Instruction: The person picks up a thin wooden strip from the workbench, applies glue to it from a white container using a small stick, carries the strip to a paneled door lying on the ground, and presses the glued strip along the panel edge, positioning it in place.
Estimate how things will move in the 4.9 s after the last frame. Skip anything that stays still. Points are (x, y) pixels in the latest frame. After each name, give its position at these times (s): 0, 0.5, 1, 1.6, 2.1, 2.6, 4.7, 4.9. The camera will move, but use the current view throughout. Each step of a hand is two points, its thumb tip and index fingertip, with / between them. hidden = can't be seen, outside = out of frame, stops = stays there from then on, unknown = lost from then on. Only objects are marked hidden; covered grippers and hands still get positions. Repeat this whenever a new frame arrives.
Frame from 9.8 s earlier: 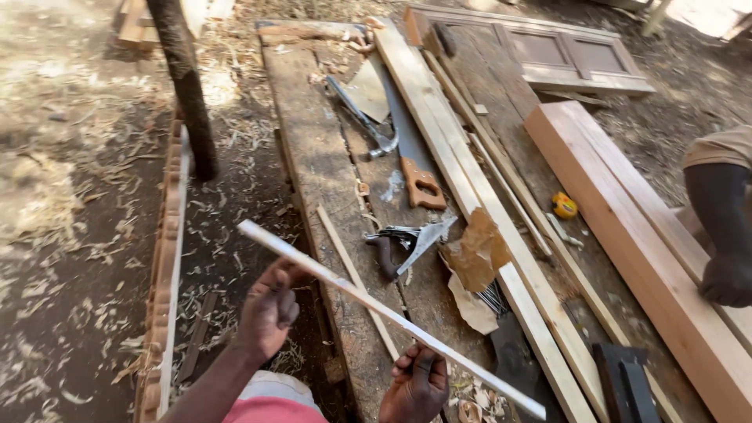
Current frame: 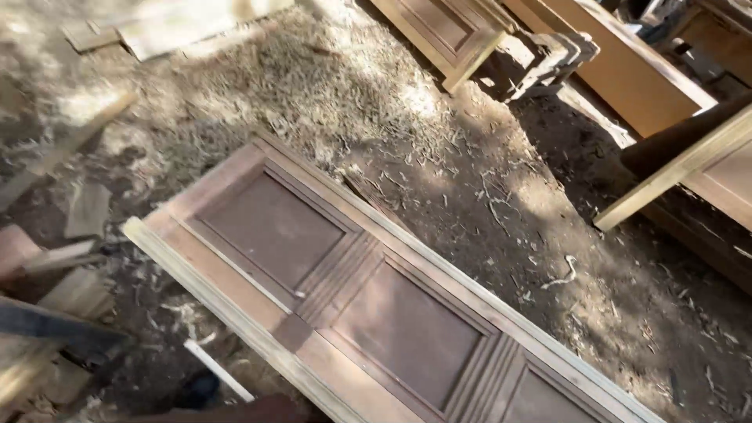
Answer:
thin pale wooden strip: (241, 391) (363, 377) (388, 378) (392, 379) (391, 379) (392, 381) (389, 388) (389, 396)
left hand: outside (377, 389)/(376, 385) (395, 390)/(396, 386) (401, 388)/(401, 384) (401, 388)/(405, 380) (396, 385)/(408, 384) (450, 419)/outside outside

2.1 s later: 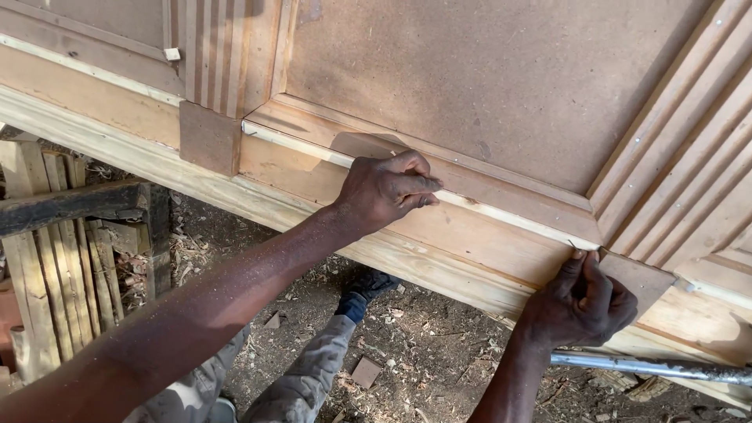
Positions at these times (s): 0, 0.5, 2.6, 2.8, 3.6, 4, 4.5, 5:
thin pale wooden strip: (414, 186) (419, 186) (426, 190) (435, 197) (417, 184) (424, 186) (427, 182) (433, 182)
left hand: (437, 199)/(440, 185) (429, 192)/(450, 190) (561, 230)/(556, 237) (563, 247)/(561, 250) (559, 242)/(550, 236) (563, 239)/(551, 236) (563, 239)/(554, 236) (561, 238)/(562, 237)

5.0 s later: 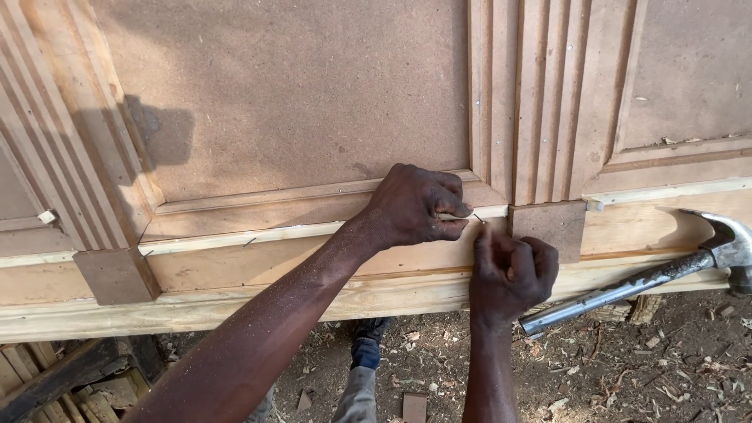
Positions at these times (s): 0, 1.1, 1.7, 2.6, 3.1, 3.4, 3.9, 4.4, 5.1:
thin pale wooden strip: (325, 229) (296, 320) (348, 274) (328, 245) (332, 244) (334, 241) (340, 254) (334, 237) (329, 231)
left hand: (464, 224)/(464, 223) (40, 260)/(38, 276) (188, 262)/(183, 284) (179, 250)/(180, 267) (179, 253)/(177, 273) (181, 255)/(177, 275) (418, 256)/(412, 246) (470, 229)/(464, 214) (453, 219)/(453, 218)
right hand: (490, 223)/(499, 231) outside (432, 280)/(439, 273) (402, 247)/(401, 243) (412, 251)/(404, 244) (413, 247)/(406, 239) (415, 242)/(409, 239) (507, 261)/(509, 255) (487, 242)/(491, 231)

